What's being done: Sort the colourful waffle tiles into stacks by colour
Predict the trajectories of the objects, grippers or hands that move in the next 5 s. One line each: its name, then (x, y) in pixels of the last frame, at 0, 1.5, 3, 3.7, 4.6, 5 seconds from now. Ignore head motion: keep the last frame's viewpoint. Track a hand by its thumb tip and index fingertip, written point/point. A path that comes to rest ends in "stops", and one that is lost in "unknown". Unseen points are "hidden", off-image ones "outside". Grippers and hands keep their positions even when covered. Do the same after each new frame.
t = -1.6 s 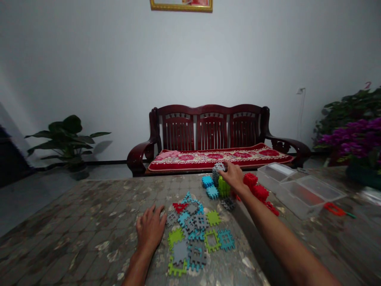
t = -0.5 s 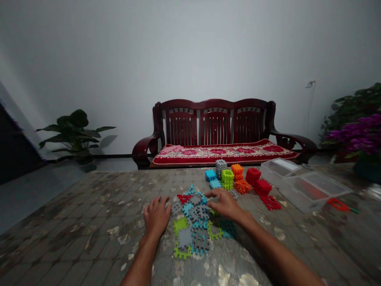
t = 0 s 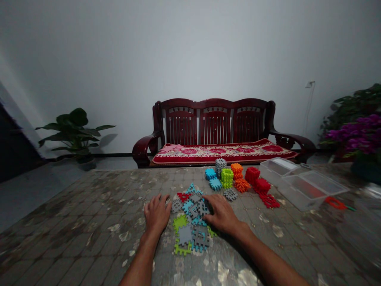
grey window tile: (202, 207) (227, 180) (230, 192) hidden hidden hidden
right hand: (207, 214)/(202, 196) (230, 185)/(233, 176) (198, 199)/(196, 201) (223, 197)/(221, 198) (232, 193)/(233, 184) (230, 197)/(233, 185)

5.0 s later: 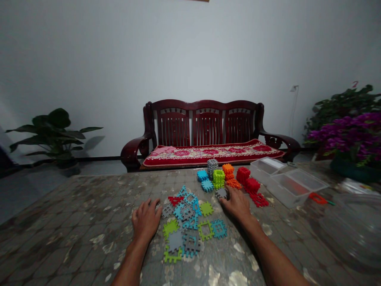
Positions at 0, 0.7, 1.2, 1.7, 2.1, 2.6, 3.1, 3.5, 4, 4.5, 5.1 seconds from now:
solid green tile: (206, 208) (206, 208) (206, 208) (207, 206) (217, 195) (235, 195) (212, 201) (209, 197) stops
green frame tile: (205, 230) (205, 230) (205, 230) (205, 230) (205, 230) (205, 230) (205, 230) (205, 230) (204, 231) (203, 228) (211, 218)
right hand: (222, 198)/(225, 186) (222, 198)/(225, 189) (209, 217)/(204, 201) (211, 213)/(208, 201) (219, 200)/(219, 191) (234, 197)/(238, 192) (212, 205)/(215, 199) (212, 206)/(213, 205) (207, 242)/(202, 221) (207, 239)/(201, 219) (211, 219)/(209, 218)

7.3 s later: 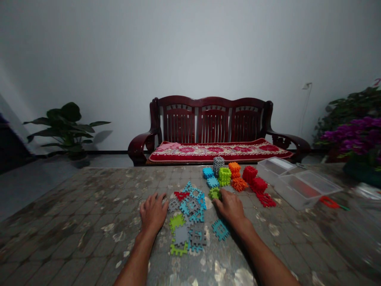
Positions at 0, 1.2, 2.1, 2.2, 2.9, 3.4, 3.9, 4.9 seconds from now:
blue window tile: (220, 230) (213, 212) (213, 187) (213, 183) stops
grey frame tile: (192, 205) (192, 205) (192, 205) (192, 205) (192, 205) (192, 205) (192, 205) (206, 201)
right hand: (216, 200)/(219, 197) (227, 212)/(218, 207) (218, 195)/(218, 190) (217, 189)/(218, 185) (214, 186)/(216, 183) (206, 214)/(201, 206) (210, 214)/(201, 207) (214, 196)/(209, 190)

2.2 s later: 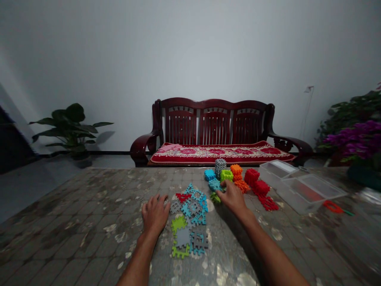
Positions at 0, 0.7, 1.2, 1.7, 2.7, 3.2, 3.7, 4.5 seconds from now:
grey frame tile: (194, 207) (194, 207) (194, 207) (194, 207) (208, 204) (207, 204) (205, 202) (221, 160)
right hand: (219, 191)/(220, 187) (216, 188)/(218, 185) (208, 216)/(203, 208) (212, 216)/(203, 209) (216, 198)/(211, 192) (213, 209)/(209, 197) (209, 208)/(206, 194) (223, 162)/(221, 152)

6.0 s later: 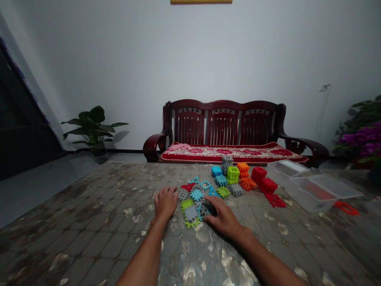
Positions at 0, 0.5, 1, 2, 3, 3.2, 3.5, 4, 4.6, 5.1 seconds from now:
grey window tile: (204, 210) (204, 206) (211, 200) (223, 190) (235, 187) stops
right hand: (206, 218)/(202, 199) (209, 209)/(205, 203) (219, 198)/(212, 193) (224, 194)/(225, 184) (240, 190)/(240, 181) (235, 190)/(240, 180) (235, 191)/(239, 180) (236, 192)/(242, 180) (235, 193)/(242, 181) (222, 206)/(221, 204)

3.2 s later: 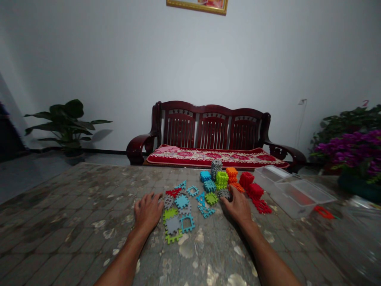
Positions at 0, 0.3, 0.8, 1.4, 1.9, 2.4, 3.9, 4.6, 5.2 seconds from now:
solid blue tile: (182, 202) (182, 202) (182, 202) (182, 202) (182, 202) (182, 202) (208, 185) (210, 184) hidden
blue frame tile: (192, 191) (192, 191) (192, 191) (192, 191) (192, 191) (192, 191) (192, 191) (191, 189) (208, 184)
right hand: (224, 196)/(229, 186) (223, 197)/(228, 186) (225, 199)/(231, 186) (223, 199)/(231, 187) (210, 214)/(208, 212) (200, 214)/(194, 211) (206, 189)/(206, 185) (194, 193)/(196, 189) (210, 186)/(213, 183)

